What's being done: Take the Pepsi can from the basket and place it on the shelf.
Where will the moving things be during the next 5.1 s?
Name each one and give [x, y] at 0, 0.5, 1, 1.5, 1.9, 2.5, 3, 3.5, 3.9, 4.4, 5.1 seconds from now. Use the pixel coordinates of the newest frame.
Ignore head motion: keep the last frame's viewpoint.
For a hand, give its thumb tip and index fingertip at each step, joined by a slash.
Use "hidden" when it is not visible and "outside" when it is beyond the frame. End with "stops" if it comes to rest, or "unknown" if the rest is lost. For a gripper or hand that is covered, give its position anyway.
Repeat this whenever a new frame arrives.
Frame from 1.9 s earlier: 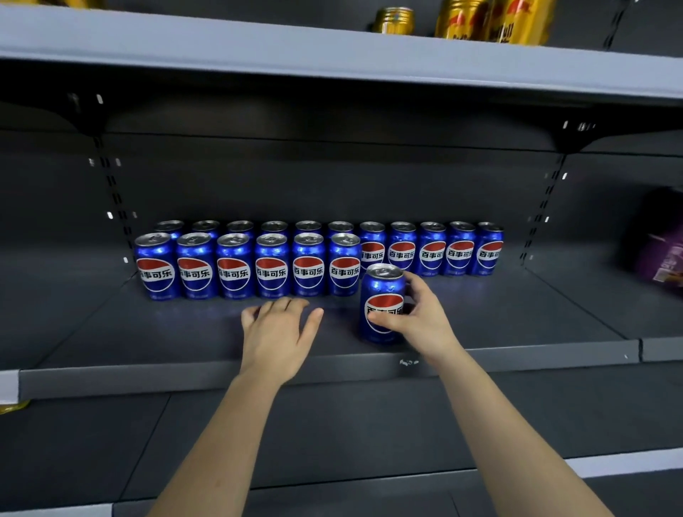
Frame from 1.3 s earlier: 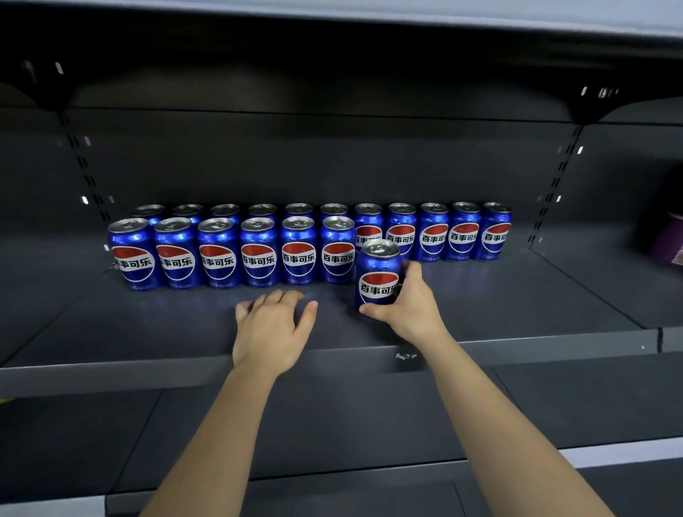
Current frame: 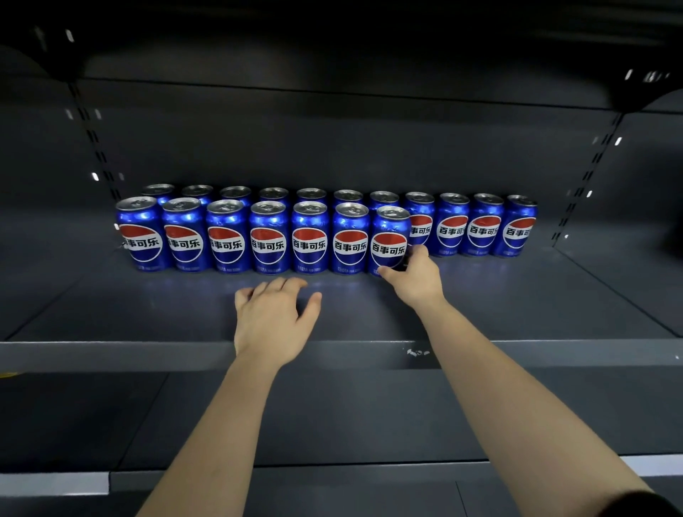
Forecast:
left hand: [315, 291]/[302, 281] [316, 292]/[305, 281] [276, 327]/[273, 305] [41, 503]/[62, 448] outside outside outside outside outside outside outside
right hand: [382, 269]/[407, 252] [380, 267]/[400, 251] [369, 293]/[381, 276] [203, 455]/[231, 420] outside outside outside outside outside outside outside

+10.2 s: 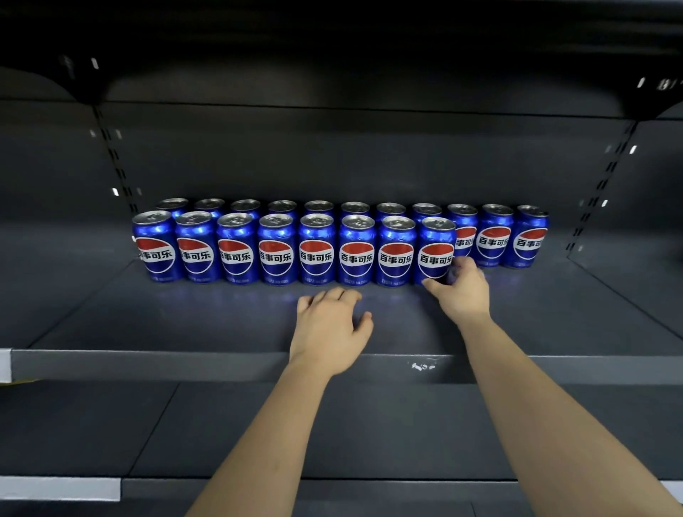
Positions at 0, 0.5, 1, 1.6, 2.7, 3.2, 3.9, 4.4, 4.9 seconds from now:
left hand: [366, 309]/[361, 292] [366, 309]/[361, 293] [367, 313]/[362, 295] [121, 487]/[138, 444] outside outside outside outside outside
right hand: [425, 281]/[453, 262] [433, 284]/[444, 267] [428, 298]/[438, 286] [271, 446]/[284, 414] outside outside outside outside outside

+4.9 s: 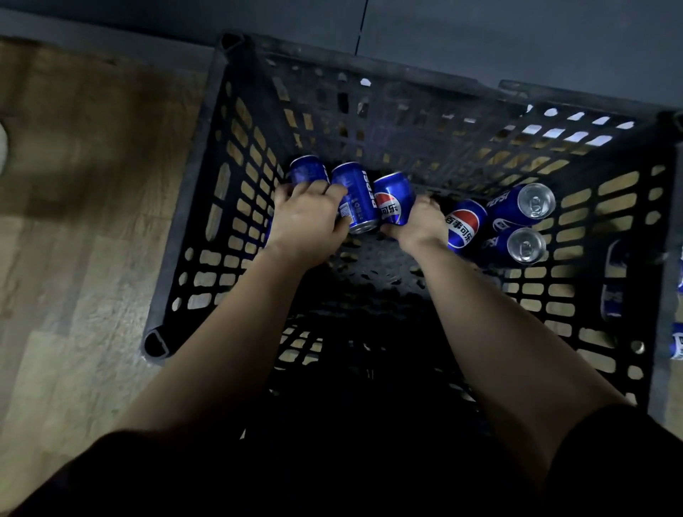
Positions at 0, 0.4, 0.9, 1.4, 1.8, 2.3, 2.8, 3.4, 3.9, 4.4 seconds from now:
blue Pepsi can: [394, 199] [409, 206] [574, 98] hidden hidden hidden hidden hidden hidden hidden
left hand: [345, 213]/[339, 186] [354, 211]/[349, 184] [425, 121]/[407, 39] unknown
right hand: [381, 229]/[415, 208] [394, 221]/[414, 217] [512, 142]/[530, 147] unknown

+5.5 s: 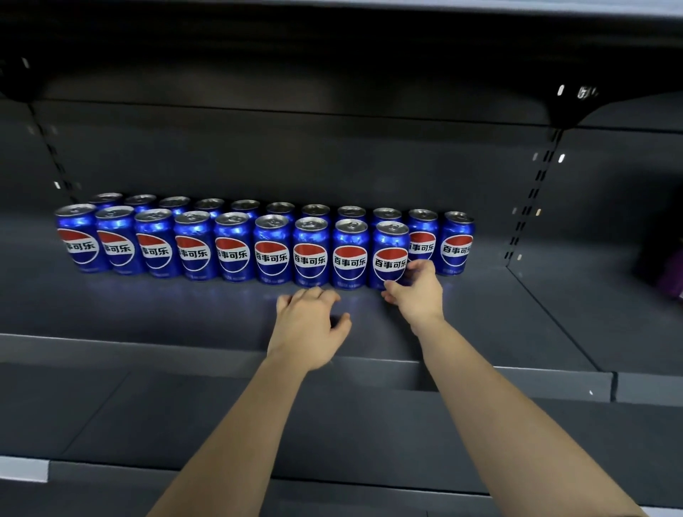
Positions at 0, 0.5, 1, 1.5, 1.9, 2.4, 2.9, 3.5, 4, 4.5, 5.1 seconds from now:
left hand: [346, 309]/[339, 291] [345, 309]/[336, 293] [336, 314]/[329, 287] [233, 412]/[239, 371] outside outside outside outside outside outside outside
right hand: [388, 285]/[407, 268] [387, 283]/[406, 270] [371, 295]/[389, 279] [332, 398]/[329, 386] outside outside outside outside outside outside outside

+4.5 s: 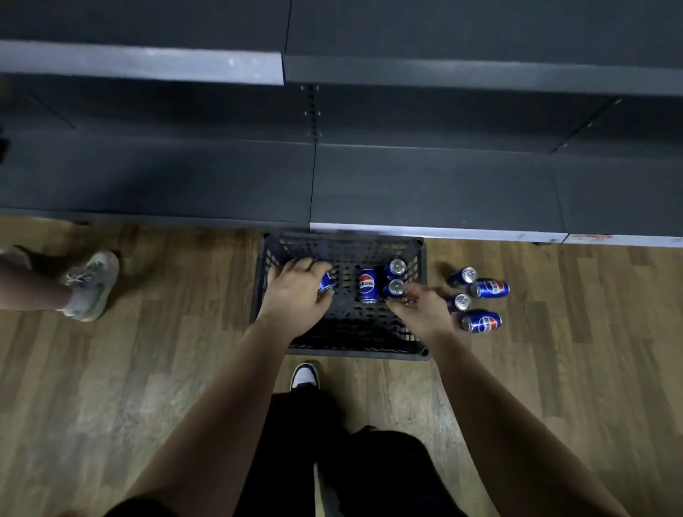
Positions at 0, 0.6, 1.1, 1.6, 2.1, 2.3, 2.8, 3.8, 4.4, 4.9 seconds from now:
blue Pepsi can: [368, 285] [368, 285] [370, 285] [361, 294] [361, 257] [375, 230] [509, 156] outside hidden outside
left hand: [330, 284]/[329, 260] [328, 287]/[328, 273] [330, 290]/[330, 276] [332, 285]/[332, 273] [329, 256]/[330, 236] [329, 232]/[330, 204] [451, 127]/[458, 83] outside outside outside
right hand: [386, 302]/[397, 289] [363, 292]/[377, 287] [364, 295]/[376, 293] [356, 296]/[362, 299] [354, 265]/[358, 265] [365, 241]/[364, 246] [490, 180]/[487, 188] outside unknown

